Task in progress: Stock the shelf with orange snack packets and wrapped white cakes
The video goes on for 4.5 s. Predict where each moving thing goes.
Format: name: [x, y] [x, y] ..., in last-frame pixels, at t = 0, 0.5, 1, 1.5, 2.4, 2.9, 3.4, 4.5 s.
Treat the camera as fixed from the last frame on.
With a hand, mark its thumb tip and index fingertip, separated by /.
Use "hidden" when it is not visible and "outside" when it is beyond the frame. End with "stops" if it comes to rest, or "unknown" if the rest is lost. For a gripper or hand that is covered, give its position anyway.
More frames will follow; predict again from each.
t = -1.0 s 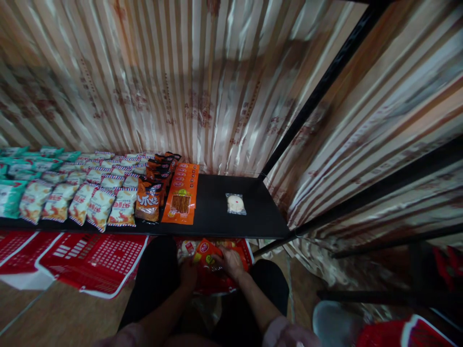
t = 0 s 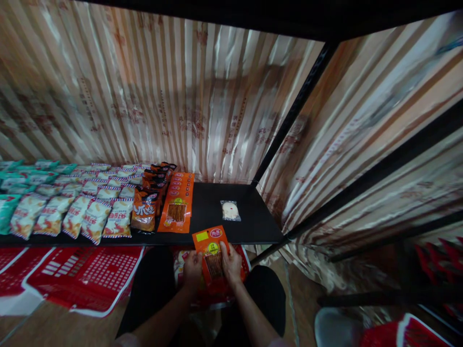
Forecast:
orange snack packet: [213, 258] [217, 257] [218, 253] [218, 252] [218, 250] [215, 251] [204, 249] [181, 245]
left hand: [200, 253]/[202, 257] [204, 249]/[205, 254] [201, 248]/[203, 253] [201, 244]/[203, 251] [203, 243]/[203, 241] [204, 241]/[207, 240] [206, 244]/[212, 242] [194, 243]/[199, 245]
right hand: [223, 243]/[221, 251] [229, 241]/[221, 246] [228, 240]/[222, 243] [224, 249]/[220, 245] [221, 256]/[216, 251] [215, 253]/[213, 244] [205, 257]/[208, 244] [210, 251]/[211, 247]

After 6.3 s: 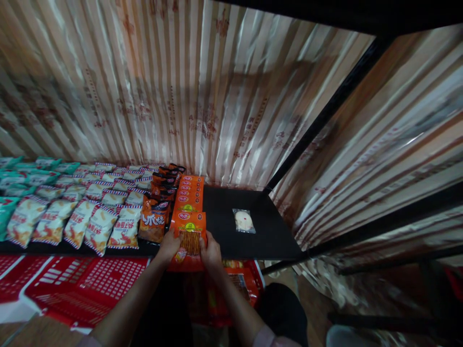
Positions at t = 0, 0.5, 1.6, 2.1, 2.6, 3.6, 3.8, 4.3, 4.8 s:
orange snack packet: [188, 241] [189, 234] [187, 227] stops
right hand: [202, 238]/[202, 231] [201, 232]/[205, 222] [198, 224]/[200, 219] [197, 224]/[199, 219] [198, 225]/[199, 218] [199, 224]/[199, 218] [199, 225]/[199, 218] [199, 226]/[200, 219] [200, 222]/[201, 213]

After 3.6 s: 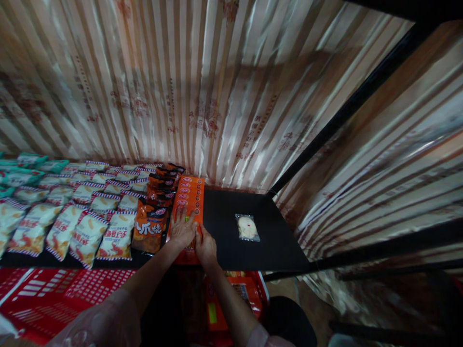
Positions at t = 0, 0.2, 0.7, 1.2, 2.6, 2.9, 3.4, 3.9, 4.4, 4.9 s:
left hand: [195, 223]/[194, 210] [195, 223]/[195, 210] [196, 224]/[195, 211] [195, 224]/[196, 211] [194, 224]/[192, 211] [194, 224]/[191, 210] [192, 232]/[193, 219] stops

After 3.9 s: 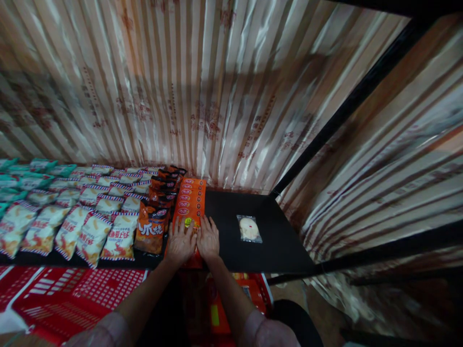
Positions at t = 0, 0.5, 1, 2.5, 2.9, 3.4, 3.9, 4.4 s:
right hand: [201, 229]/[201, 218] [201, 228]/[201, 218] [201, 228]/[201, 218] [201, 241]/[201, 230] stops

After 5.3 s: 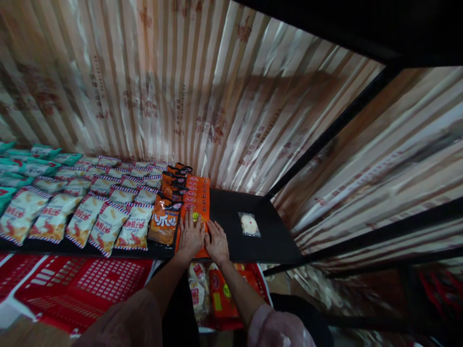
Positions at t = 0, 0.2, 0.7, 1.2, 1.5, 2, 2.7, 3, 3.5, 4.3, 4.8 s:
left hand: [203, 228]/[201, 215] [203, 229]/[202, 216] [203, 229]/[203, 215] [204, 229]/[202, 217] [204, 229]/[202, 216] [207, 231]/[205, 219] [238, 288]/[243, 277] [226, 300]/[228, 294] [219, 296]/[215, 296] [231, 296]/[235, 291] [234, 315]/[240, 298]
right hand: [208, 234]/[207, 224] [208, 234]/[207, 223] [209, 233]/[208, 223] [210, 233]/[209, 223] [213, 234]/[210, 223] [215, 236]/[211, 223] [240, 277]/[231, 275] [238, 286]/[232, 285] [234, 296]/[230, 282] [233, 294]/[228, 283] unknown

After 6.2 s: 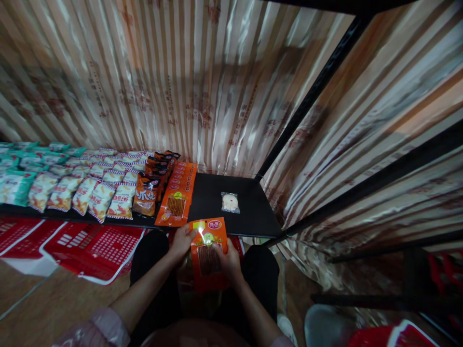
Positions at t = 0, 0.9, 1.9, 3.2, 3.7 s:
orange snack packet: [209, 254] [214, 248] [217, 249] [201, 239] [196, 238]
left hand: [199, 230]/[199, 230] [204, 236]/[206, 237] [206, 235]/[207, 230] [198, 230]/[204, 232] [194, 227]/[196, 233]
right hand: [216, 244]/[218, 244] [222, 238]/[223, 237] [222, 234]/[219, 233] [202, 231]/[198, 231] [203, 234]/[203, 231]

